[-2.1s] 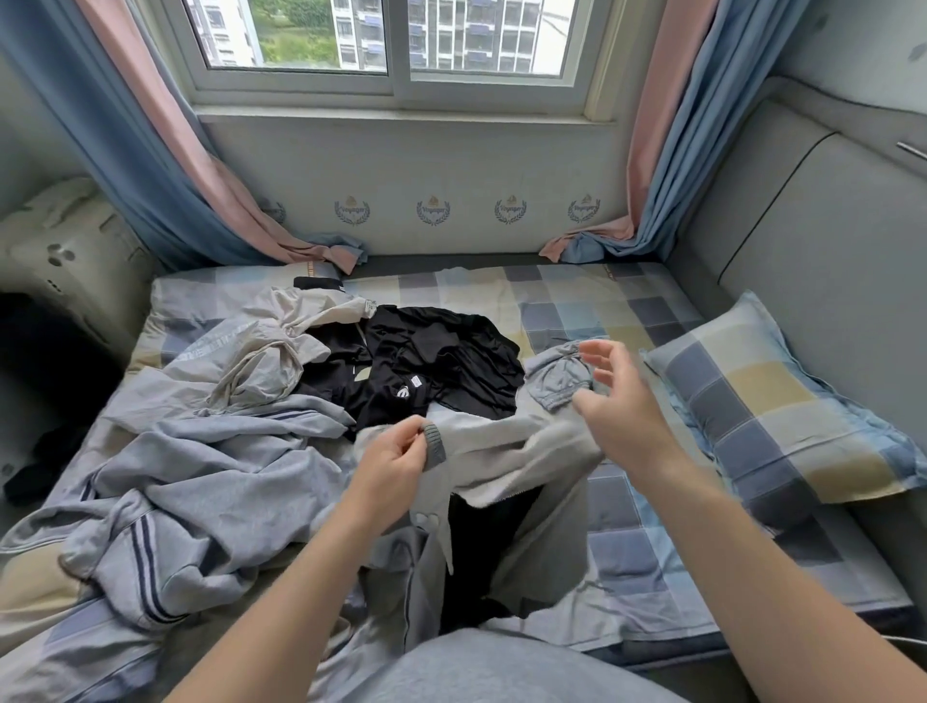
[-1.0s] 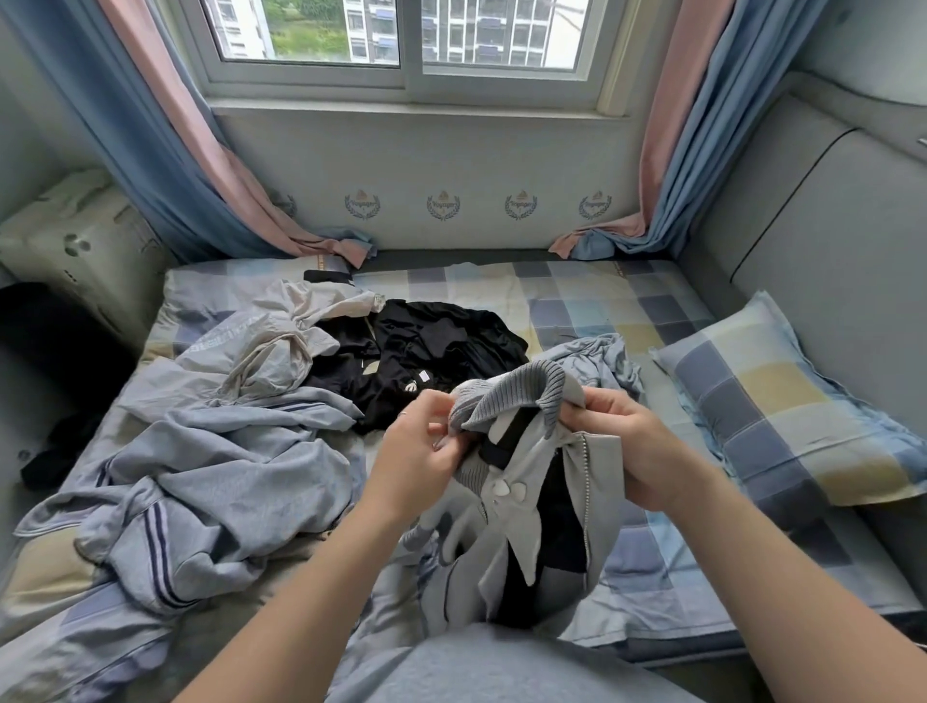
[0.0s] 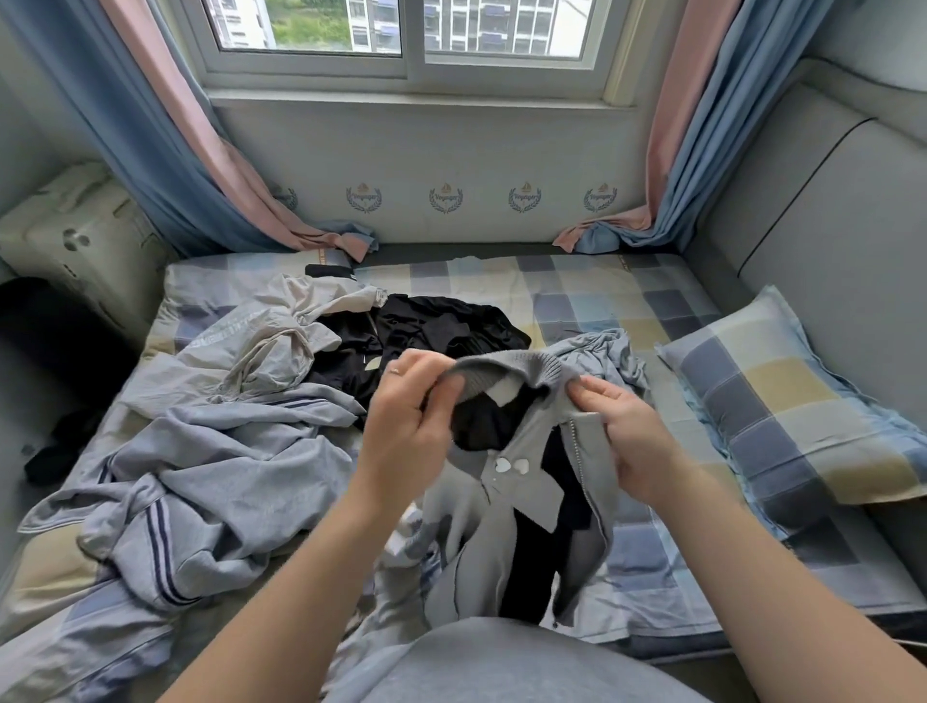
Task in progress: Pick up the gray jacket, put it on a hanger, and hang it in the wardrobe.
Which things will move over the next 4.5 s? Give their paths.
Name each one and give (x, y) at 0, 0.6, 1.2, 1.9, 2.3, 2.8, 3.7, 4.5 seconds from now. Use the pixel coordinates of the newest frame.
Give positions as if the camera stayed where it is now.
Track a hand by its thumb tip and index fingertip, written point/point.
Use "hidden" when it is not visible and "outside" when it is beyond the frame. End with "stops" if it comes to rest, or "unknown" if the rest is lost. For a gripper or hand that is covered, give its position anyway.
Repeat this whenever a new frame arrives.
gray jacket with black lining: (514, 486) (442, 522) (489, 504) (481, 524) (475, 506) (506, 504) outside hidden
left hand: (456, 375)/(469, 389) (478, 396)/(479, 409) (421, 444)/(415, 437) (516, 410)/(508, 420) (404, 443)/(424, 433) (411, 391)/(422, 404) outside unknown
right hand: (563, 389)/(546, 391) (485, 442)/(482, 451) (554, 403)/(536, 407) (504, 442)/(488, 405) (528, 380)/(508, 400) (597, 442)/(605, 427) outside unknown

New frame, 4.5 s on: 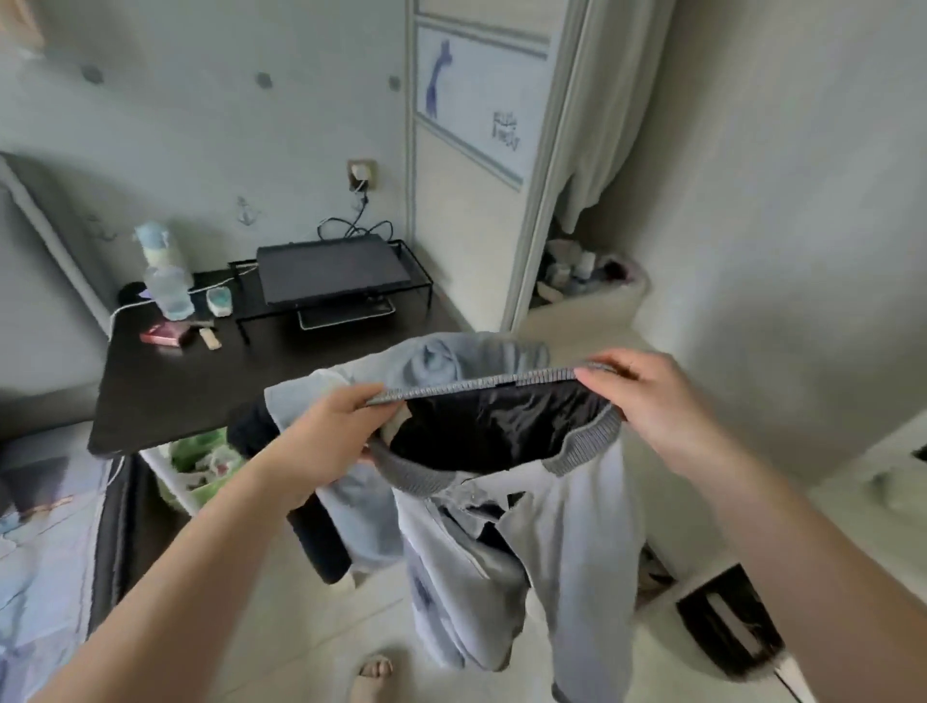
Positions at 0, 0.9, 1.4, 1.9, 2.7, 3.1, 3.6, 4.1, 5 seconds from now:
gray jacket with black lining: (514, 522) (774, 56) outside outside outside outside (501, 2) (38, 328) outside
left hand: (394, 403)/(404, 422) outside outside outside outside outside outside outside outside
right hand: (570, 372)/(569, 377) outside outside outside outside outside outside unknown

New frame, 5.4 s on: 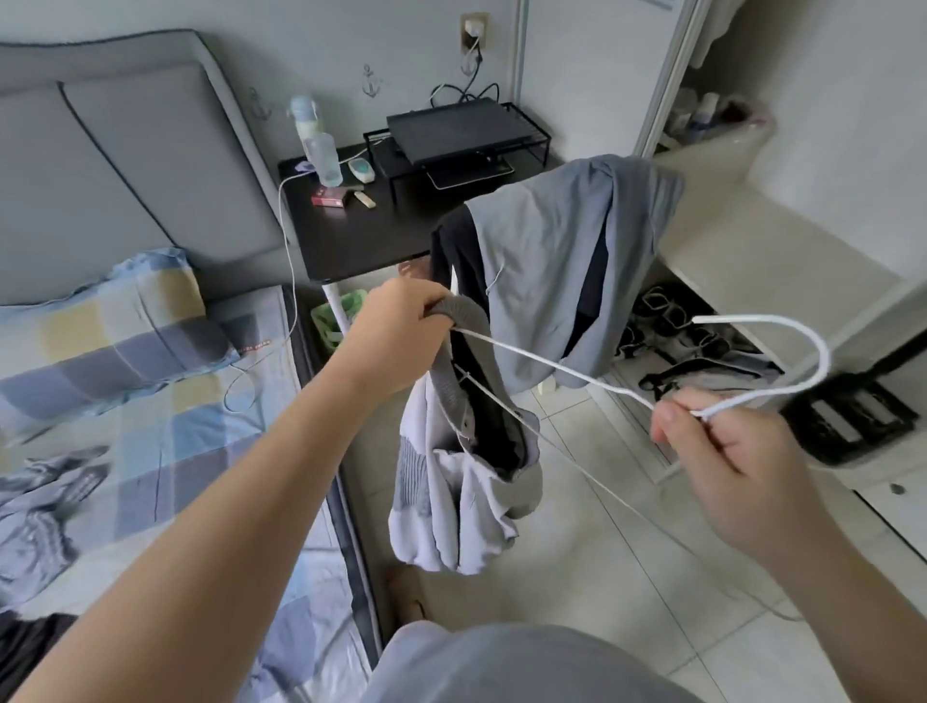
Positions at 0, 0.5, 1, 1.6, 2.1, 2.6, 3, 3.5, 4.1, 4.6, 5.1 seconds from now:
gray jacket with black lining: (461, 457) (568, 464) (586, 429) (556, 467) (550, 456) (543, 464) (522, 481) (540, 471) (606, 470) (607, 459) (626, 488)
white wire hanger: (637, 442) (669, 449) (682, 419) (652, 397) (619, 334) (610, 341) (604, 369) (546, 355) (607, 334) (662, 366) (670, 380)
left hand: (430, 314)/(448, 337) (590, 362)/(588, 376) (603, 343)/(570, 356) (601, 365)/(565, 390) (554, 346)/(521, 382) (553, 353)/(531, 392) (539, 365)/(542, 401) (479, 358)/(492, 384) (539, 350)/(537, 383) (585, 348)/(545, 388) (484, 313)/(457, 347)
right hand: (672, 408)/(665, 454) (661, 404)/(651, 436) (701, 365)/(709, 410) (679, 375)/(668, 392) (591, 424)/(597, 416) (588, 447)/(584, 445) (618, 465)/(614, 468) (702, 400)/(704, 416) (640, 397)/(639, 408) (666, 370)/(664, 349) (706, 352)/(691, 376)

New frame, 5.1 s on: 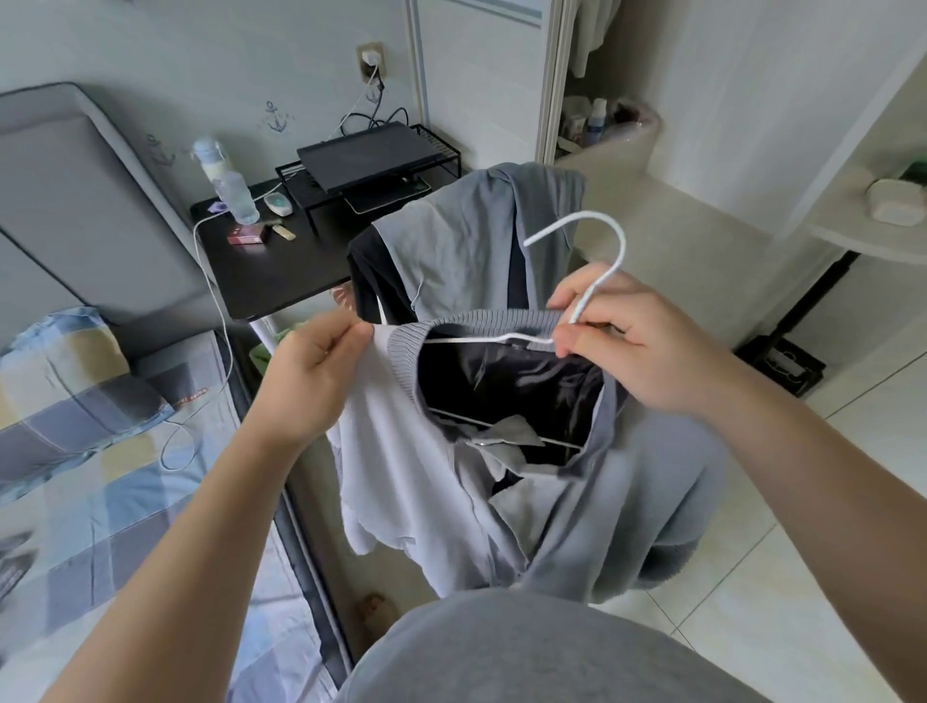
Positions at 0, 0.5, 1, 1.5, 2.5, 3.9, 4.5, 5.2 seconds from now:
gray jacket with black lining: (514, 471) (545, 469) (505, 462) (526, 471) (511, 499) (488, 414) (619, 418) (659, 234)
white wire hanger: (536, 362) (566, 369) (574, 361) (542, 366) (542, 386) (484, 305) (617, 319) (701, 162)
left hand: (365, 325)/(344, 362) (407, 394)/(399, 395) (404, 367)/(393, 358) (440, 387)/(430, 336) (441, 389)/(439, 380) (375, 323)/(384, 342) (527, 312)/(533, 326) (640, 159)/(640, 159)
right hand: (557, 331)/(558, 355) (574, 323)/(606, 359) (592, 344)/(626, 373) (561, 325)/(575, 364) (562, 341)/(587, 384) (646, 351)/(648, 328) (755, 359)/(772, 388) (781, 215)/(779, 233)

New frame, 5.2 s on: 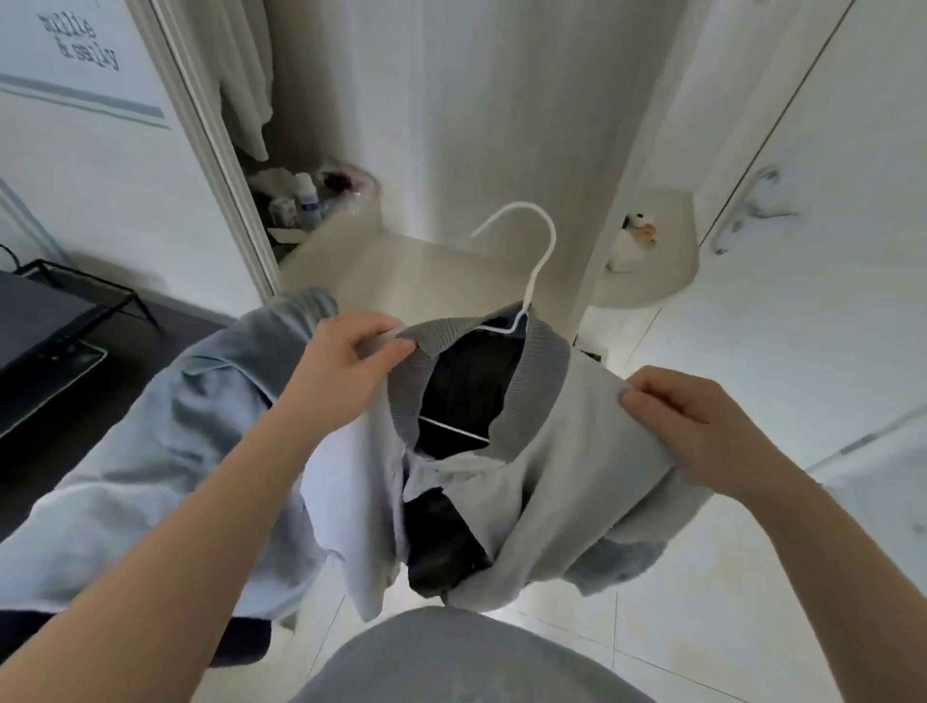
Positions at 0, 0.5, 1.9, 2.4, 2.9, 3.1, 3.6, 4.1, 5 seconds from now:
gray jacket with black lining: (492, 457) (484, 315) outside outside outside outside outside outside outside
white wire hanger: (495, 341) (474, 146) outside outside outside outside outside outside outside
left hand: (412, 342)/(415, 349) (425, 235)/(434, 227) outside outside outside outside outside outside outside
right hand: (617, 395)/(631, 425) (507, 209)/(496, 225) outside outside outside outside outside outside unknown

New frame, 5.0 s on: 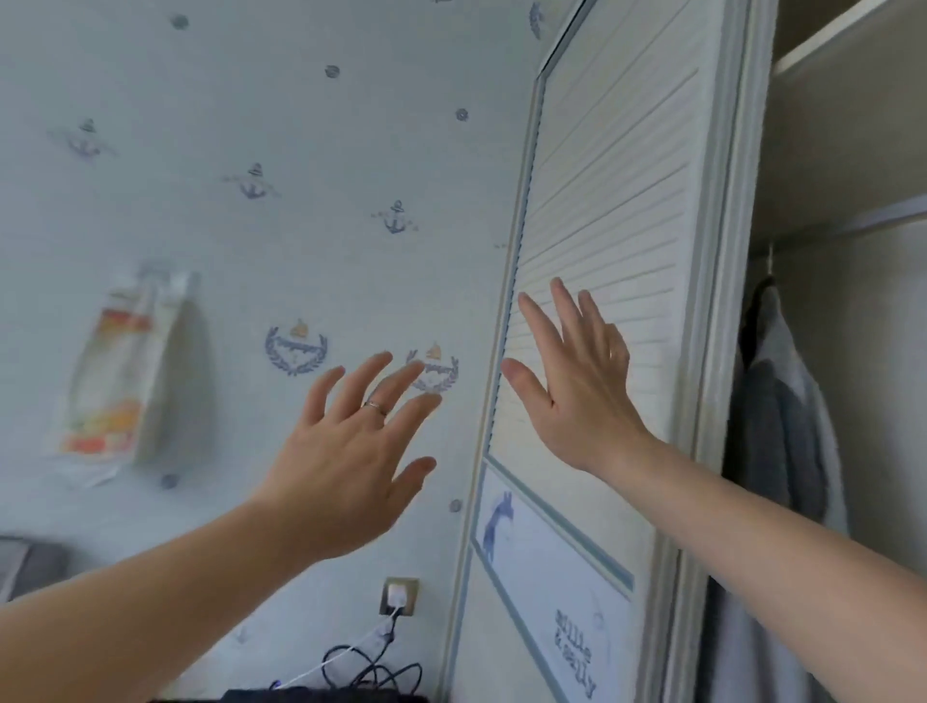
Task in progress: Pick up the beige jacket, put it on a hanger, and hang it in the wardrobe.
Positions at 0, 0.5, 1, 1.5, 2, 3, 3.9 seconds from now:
right hand: (510, 358)/(521, 297) outside unknown

